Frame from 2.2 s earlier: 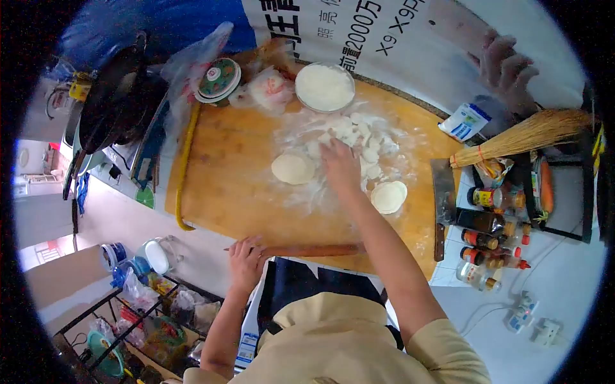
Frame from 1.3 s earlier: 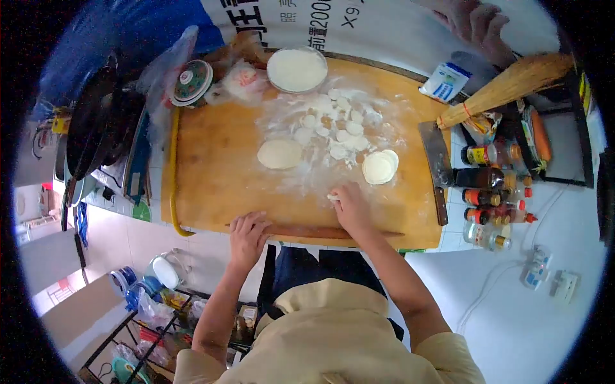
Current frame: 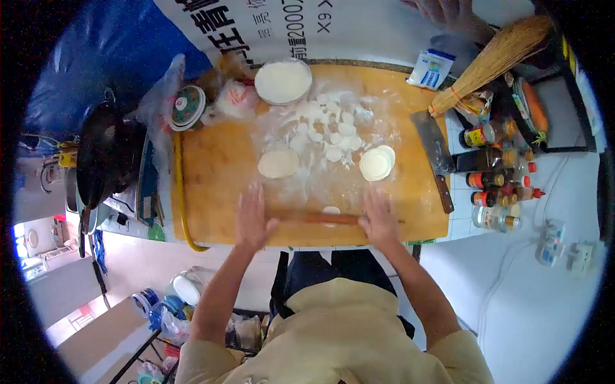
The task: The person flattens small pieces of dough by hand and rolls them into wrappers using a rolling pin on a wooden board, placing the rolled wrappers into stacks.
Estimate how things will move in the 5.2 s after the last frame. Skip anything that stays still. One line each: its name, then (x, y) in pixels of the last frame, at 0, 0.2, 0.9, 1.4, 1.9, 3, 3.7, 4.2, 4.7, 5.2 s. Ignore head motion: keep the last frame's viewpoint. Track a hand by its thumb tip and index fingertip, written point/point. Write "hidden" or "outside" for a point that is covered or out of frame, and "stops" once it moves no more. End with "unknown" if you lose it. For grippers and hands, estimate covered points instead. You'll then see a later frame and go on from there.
wooden rolling pin: (315, 218) (314, 209) (309, 215) (307, 213) (310, 232) (310, 230) (317, 232) (316, 234) (317, 213) (317, 215)
small white dough piece: (331, 216) (329, 217) (326, 217) (326, 218) (325, 221) (321, 215) (362, 125) (371, 128) stops
small white dough piece: hidden hidden hidden hidden hidden hidden hidden (333, 200) (332, 215) (333, 214)
left hand: (275, 214)/(256, 184) (272, 212)/(258, 182) (270, 228)/(256, 195) (266, 222)/(249, 191) (263, 248)/(251, 215) (257, 234)/(255, 225) (266, 239)/(262, 235) (267, 239)/(264, 235) (273, 215)/(264, 197) (275, 217)/(256, 188)
right hand: (360, 218)/(366, 190) (355, 213)/(360, 183) (359, 218)/(358, 189) (358, 211)/(361, 182) (360, 236)/(358, 210) (326, 216)/(327, 196) (357, 125)/(361, 118) (334, 199)/(331, 194) (363, 201)/(365, 181) (363, 215)/(366, 190)

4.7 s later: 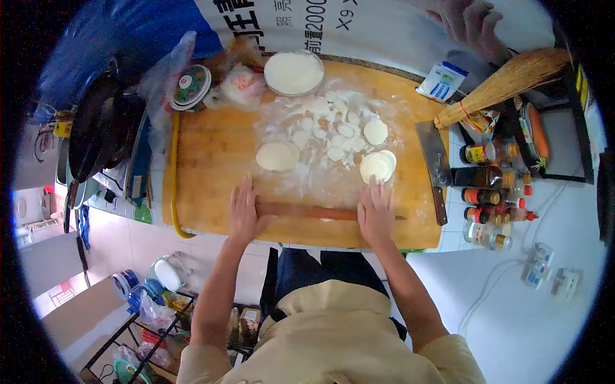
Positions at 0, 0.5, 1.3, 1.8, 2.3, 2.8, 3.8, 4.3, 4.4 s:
wooden rolling pin: (312, 211) (312, 213) (308, 224) (304, 211) (311, 202) (307, 222) (305, 224) (307, 236) (308, 235)
small white dough piece: (327, 215) (328, 214) (326, 214) (325, 213) (325, 215) (323, 212) (322, 209) (340, 176) (361, 151)
left hand: (266, 208)/(259, 189) (268, 210)/(252, 179) (263, 228)/(253, 196) (261, 215)/(249, 183) (261, 202)/(247, 169) (257, 235)/(248, 202) (249, 225)/(249, 213) (254, 242)/(252, 233) (254, 242)/(252, 233)
right hand: (360, 204)/(364, 184) (358, 218)/(365, 193) (356, 230)/(358, 206) (354, 226)/(356, 201) (361, 213)/(371, 183) (362, 239)/(366, 209) (336, 217)/(344, 194) (346, 176)/(348, 174) (368, 151)/(370, 144)

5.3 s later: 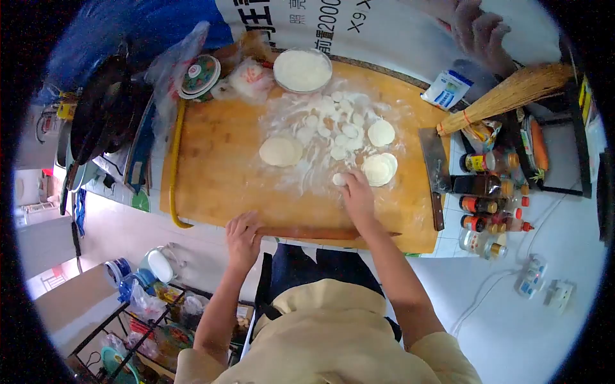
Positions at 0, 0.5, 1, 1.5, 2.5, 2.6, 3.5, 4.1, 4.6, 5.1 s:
wooden rolling pin: (311, 232) (314, 211) (315, 198) (313, 215) (305, 205) (309, 215) (308, 191) (305, 217) (306, 198) (303, 215)
small white dough piece: (339, 179) (326, 208) (324, 206) (324, 208) (323, 206) (322, 206) stops
left hand: (258, 232)/(258, 225) (261, 208)/(260, 194) (272, 187)/(256, 154) (267, 209)/(258, 175) (259, 207)/(250, 172) (257, 215)/(252, 180) (258, 184)/(249, 151) (250, 221)/(245, 189) (249, 197)/(243, 164) (253, 220)/(253, 209)
right hand: (342, 187)/(341, 175) (358, 210)/(362, 191) (355, 199)/(365, 175) (354, 227)/(361, 200) (359, 228)/(366, 199) (357, 232)/(361, 203) (357, 211)/(365, 183) (355, 236)/(357, 208) (351, 216)/(357, 188) (331, 211)/(340, 191)

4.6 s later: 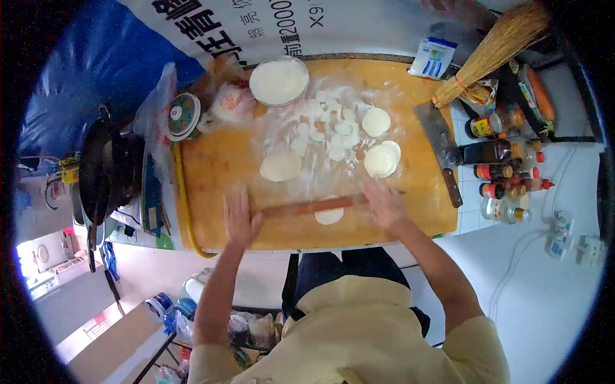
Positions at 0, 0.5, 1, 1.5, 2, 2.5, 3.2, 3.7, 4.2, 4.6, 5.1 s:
wooden rolling pin: (315, 205) (316, 224) (324, 235) (324, 236) (327, 236) (322, 215) (320, 212) (318, 204) (319, 225) (319, 222) (314, 204)
small white dough piece: (329, 210) (328, 210) (345, 179) (377, 122) stops
small white dough piece: (336, 154) (336, 154) (336, 154) (335, 154) (330, 177) (336, 210) stops
left hand: (261, 216)/(248, 188) (270, 238)/(268, 228) (277, 249)/(274, 240) (280, 249)/(277, 240) (283, 248)/(281, 238) (274, 222)/(268, 209) (279, 219)/(265, 188) (276, 209)/(256, 176) (271, 237)/(261, 206) (273, 241)/(259, 211) (265, 214)/(247, 186)
right hand: (364, 213)/(363, 184) (343, 213)/(347, 192) (349, 177)/(349, 175) (343, 152)/(346, 146) (334, 185)/(330, 172) (369, 208)/(369, 188) (365, 220)/(369, 188) (368, 212)/(370, 181) (372, 235)/(371, 207) (373, 229)/(372, 200) (367, 209)/(364, 180)

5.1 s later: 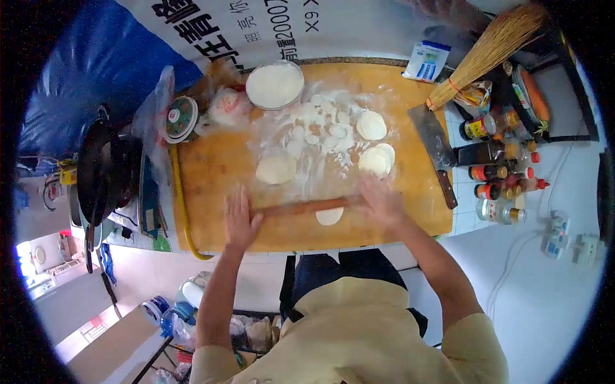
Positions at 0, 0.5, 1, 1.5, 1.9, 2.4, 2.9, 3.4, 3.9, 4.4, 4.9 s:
wooden rolling pin: (309, 206) (304, 207) (308, 222) (304, 209) (302, 207) (300, 202) (311, 237) (316, 238) (317, 239) (318, 243) (314, 222)
small white dough piece: (330, 212) (328, 209) (327, 208) (326, 206) (324, 206) (324, 204) (322, 206) (356, 143) (371, 125) stops
small white dough piece: hidden hidden hidden hidden hidden hidden hidden hidden (335, 129) (335, 183) (327, 214)
left hand: (261, 216)/(243, 188) (262, 214)/(243, 185) (263, 233)/(247, 201) (255, 217)/(242, 189) (253, 213)/(239, 184) (253, 206)/(239, 181) (260, 250)/(257, 243) (267, 255)/(264, 248) (273, 254)/(269, 249) (271, 254)/(266, 249) (266, 229)/(259, 217)
right hand: (362, 211)/(358, 182) (365, 221)/(362, 193) (362, 232)/(359, 204) (357, 219)/(354, 190) (355, 222)/(352, 192) (355, 216)/(357, 186) (325, 195)/(327, 184) (358, 142)/(360, 134) (335, 134)/(337, 123) (339, 191)/(337, 181) (359, 211)/(358, 194)

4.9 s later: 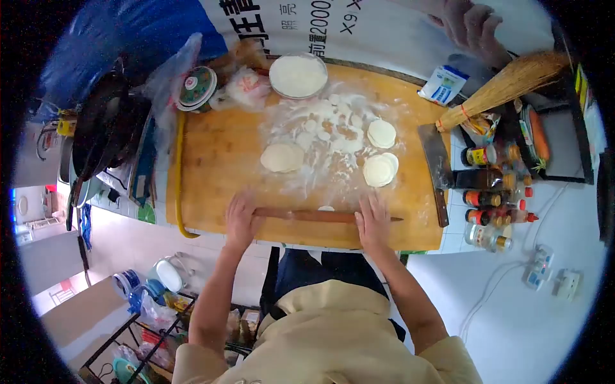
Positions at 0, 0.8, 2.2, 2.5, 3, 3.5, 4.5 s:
wooden rolling pin: (311, 216) (313, 201) (305, 218) (307, 224) (301, 205) (302, 197) (308, 233)
small white dough piece: (326, 210) (325, 210) (324, 211) (325, 211) (324, 210) (324, 206) (370, 139)
left hand: (261, 215)/(257, 202) (268, 198)/(256, 165) (260, 226)/(247, 196) (257, 235)/(249, 201) (256, 212)/(246, 177) (255, 187)/(242, 155) (257, 240)/(259, 231)
right hand: (356, 213)/(359, 197) (352, 212)/(360, 186) (348, 228)/(353, 198) (353, 234)/(354, 205) (350, 214)/(352, 187) (349, 209)/(355, 180) (377, 144)/(378, 136)

